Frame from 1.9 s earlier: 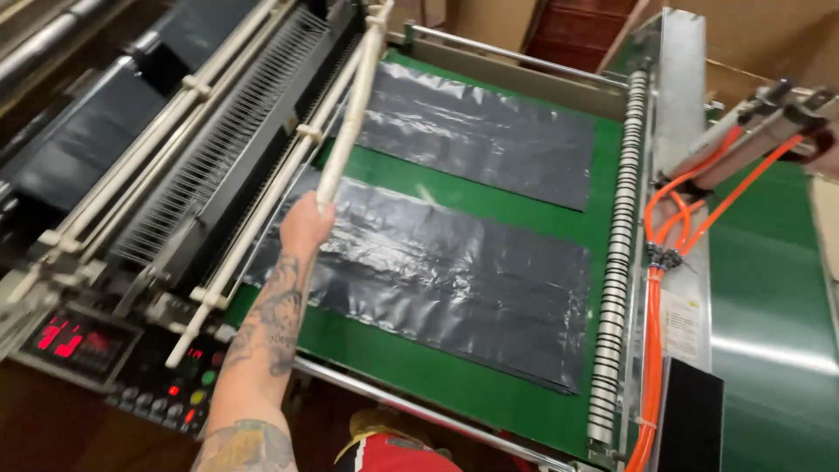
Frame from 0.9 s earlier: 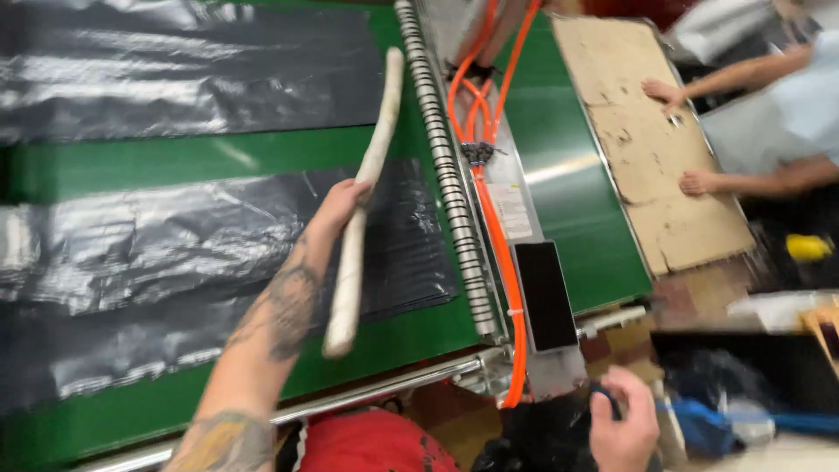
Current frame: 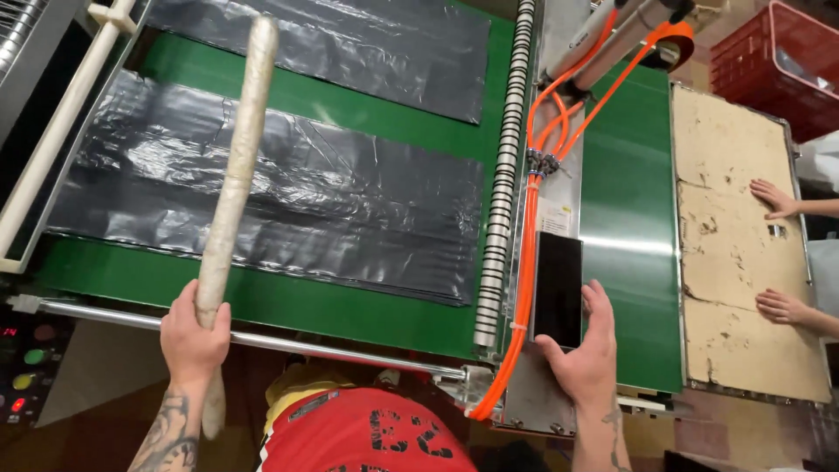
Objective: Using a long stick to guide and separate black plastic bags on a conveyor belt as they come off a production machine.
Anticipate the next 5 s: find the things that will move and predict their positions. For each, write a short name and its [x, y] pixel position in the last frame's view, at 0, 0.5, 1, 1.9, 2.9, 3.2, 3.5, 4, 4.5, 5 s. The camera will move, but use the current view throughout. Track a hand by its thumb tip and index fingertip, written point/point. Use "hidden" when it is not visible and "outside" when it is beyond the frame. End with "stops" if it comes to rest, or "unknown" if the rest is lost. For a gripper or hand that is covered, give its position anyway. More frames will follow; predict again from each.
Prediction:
long white wrapped stick: [228, 216] [201, 204] [224, 186] [227, 185] [151, 137] [388, 164] [429, 176] [237, 195] [139, 212] [135, 230]
left hand: [224, 307]/[196, 282] [213, 307]/[180, 283] [222, 307]/[192, 282] [224, 307]/[194, 282] [169, 144]/[157, 139] [389, 169]/[380, 167] [433, 181]/[430, 175] [244, 249]/[221, 230] [178, 282]/[146, 269] [154, 236]/[116, 213]
right hand: [537, 336]/[585, 288] [551, 333]/[585, 294] [562, 311]/[561, 290] [560, 322]/[597, 291] [569, 328]/[592, 281] [568, 318]/[594, 271] [560, 327]/[586, 293] [560, 349]/[578, 338] [548, 357]/[569, 336] [544, 361]/[555, 338]

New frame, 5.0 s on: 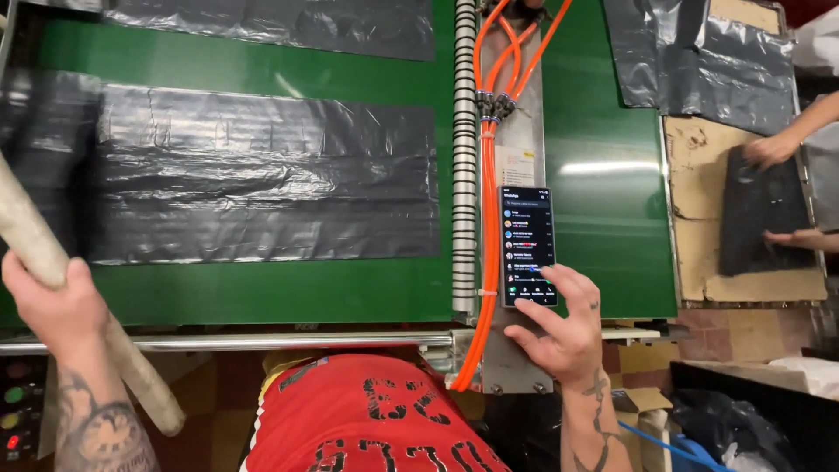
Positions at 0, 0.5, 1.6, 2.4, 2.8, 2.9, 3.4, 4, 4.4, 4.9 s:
long white wrapped stick: [50, 262] [353, 147] [122, 206] [267, 184] [134, 179] [141, 183] [36, 188] [377, 144] [169, 188] [27, 177]
left hand: [74, 264]/[21, 247] [363, 159]/[346, 140] [173, 308]/[128, 293] [278, 182]/[284, 164] [158, 298]/[118, 271] [157, 298]/[121, 270] [74, 213]/[25, 182] [375, 146]/[382, 152] [173, 286]/[140, 255] [74, 234]/[21, 211]
right hand: [509, 329]/[521, 302] [501, 320]/[535, 278] [506, 308]/[538, 240] [323, 327]/[321, 323] [318, 331]/[314, 327] [310, 341]/[306, 331] [317, 305]/[314, 282] [319, 315]/[329, 314] [310, 304]/[303, 300] [302, 333]/[295, 289]

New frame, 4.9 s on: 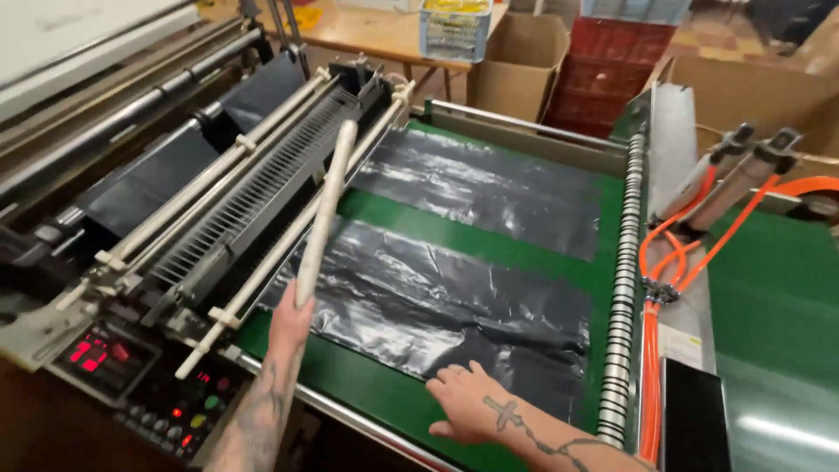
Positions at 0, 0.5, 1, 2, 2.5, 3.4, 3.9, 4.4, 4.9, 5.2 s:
long white wrapped stick: [311, 262] [476, 278] [424, 287] [403, 253] [493, 315] [330, 230] [502, 284] [386, 297] [295, 298] [331, 249]
left hand: [313, 302]/[294, 281] [485, 282]/[480, 267] [406, 327]/[405, 302] [411, 262]/[400, 249] [503, 310]/[500, 301] [335, 252]/[318, 232] [510, 278]/[509, 272] [340, 357]/[341, 325] [295, 329]/[280, 307] [336, 260]/[324, 242]
right hand: [430, 432]/[434, 393] [452, 435]/[457, 432] [447, 437]/[454, 424] outside/[690, 445] outside/[711, 448] unknown

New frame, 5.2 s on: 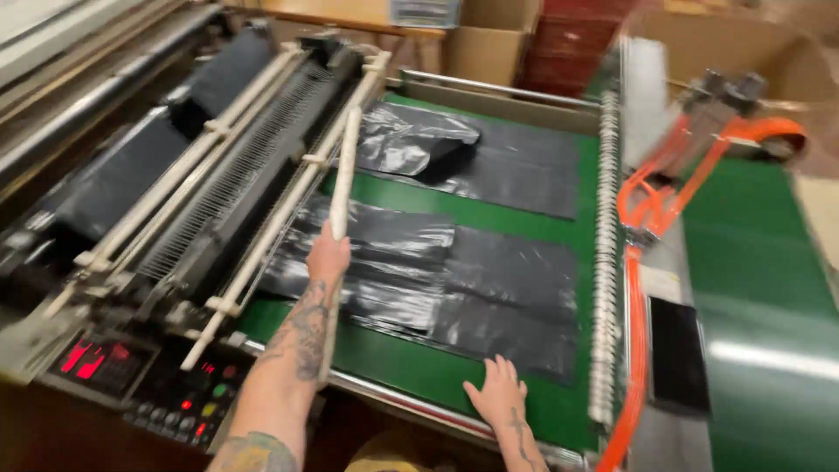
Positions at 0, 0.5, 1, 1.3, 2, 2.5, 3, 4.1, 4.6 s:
long white wrapped stick: [338, 229] [500, 289] [315, 260] [305, 252] [489, 265] [382, 272] [286, 249] [434, 262] [308, 233]
left hand: [344, 240]/[330, 223] [480, 317]/[480, 303] [312, 323]/[293, 300] [304, 318]/[284, 297] [499, 263]/[495, 258] [348, 335]/[341, 306] [286, 308]/[265, 287] [405, 305]/[404, 277] [308, 300]/[288, 279]
right hand: [466, 383]/[488, 363] [469, 382]/[483, 369] [466, 382]/[492, 356] [471, 388]/[496, 360] [468, 388]/[485, 370] [470, 371]/[479, 364] [467, 385]/[479, 371] [463, 372]/[470, 366] [473, 377]/[481, 371]

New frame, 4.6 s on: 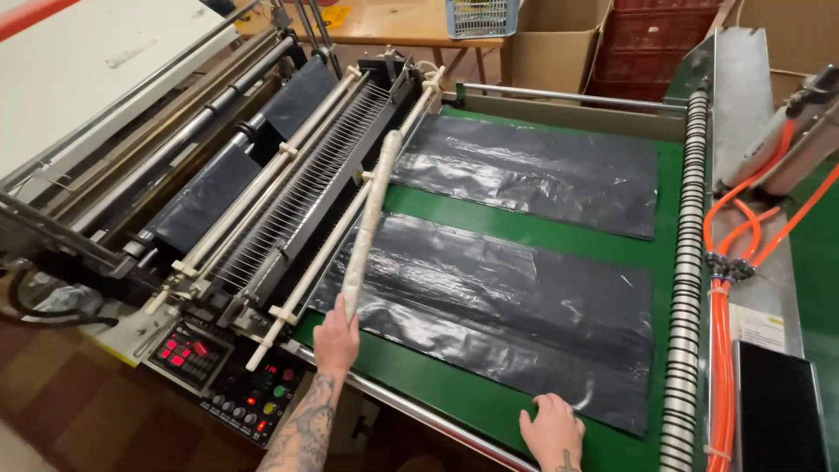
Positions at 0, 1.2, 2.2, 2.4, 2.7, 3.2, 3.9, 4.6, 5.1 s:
long white wrapped stick: [361, 252] [383, 284] [378, 291] [354, 315] [397, 260] [534, 318] [418, 295] [355, 246] [478, 256]
left hand: [359, 317]/[341, 296] [363, 351]/[351, 328] [362, 351]/[350, 329] [355, 331]/[342, 315] [406, 259]/[399, 250] [552, 315]/[553, 308] [389, 365]/[383, 339] [354, 295]/[341, 274] [482, 260]/[482, 247]
right hand: [525, 410]/[535, 404] [517, 408]/[521, 409] [513, 411]/[517, 413] [513, 409]/[515, 413] [510, 402]/[513, 404] [506, 413]/[512, 419] [503, 420]/[517, 411] [504, 426]/[517, 425] [516, 423]/[526, 437]

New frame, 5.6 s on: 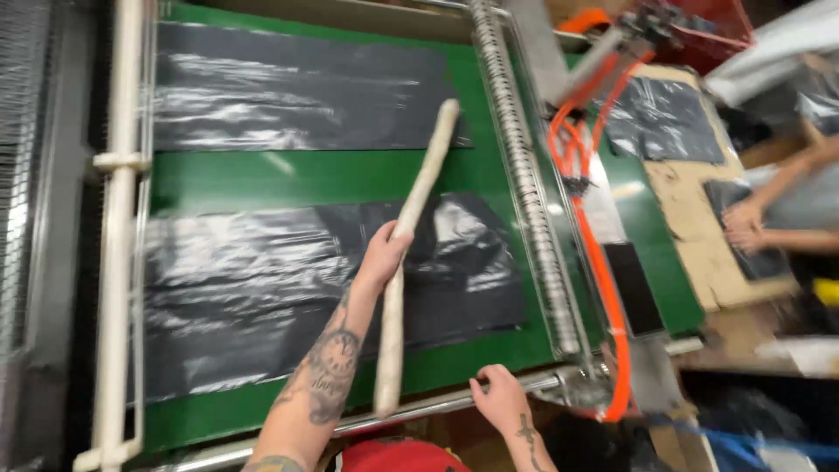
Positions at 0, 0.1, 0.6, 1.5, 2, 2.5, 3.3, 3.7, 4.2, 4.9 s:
long white wrapped stick: [399, 244] [376, 254] [261, 328] [441, 223] [415, 255] [246, 232] [449, 249] [406, 272] [253, 271] [482, 246]
left hand: [407, 238]/[401, 225] [386, 250]/[381, 233] [280, 406]/[247, 383] [451, 255]/[439, 237] [424, 263]/[420, 251] [264, 361]/[241, 327] [257, 412]/[227, 398] [259, 413]/[235, 404] [249, 405]/[236, 403] [255, 411]/[237, 402]
right hand: [473, 382]/[479, 378] [471, 381]/[478, 370] [458, 382]/[464, 352] unknown

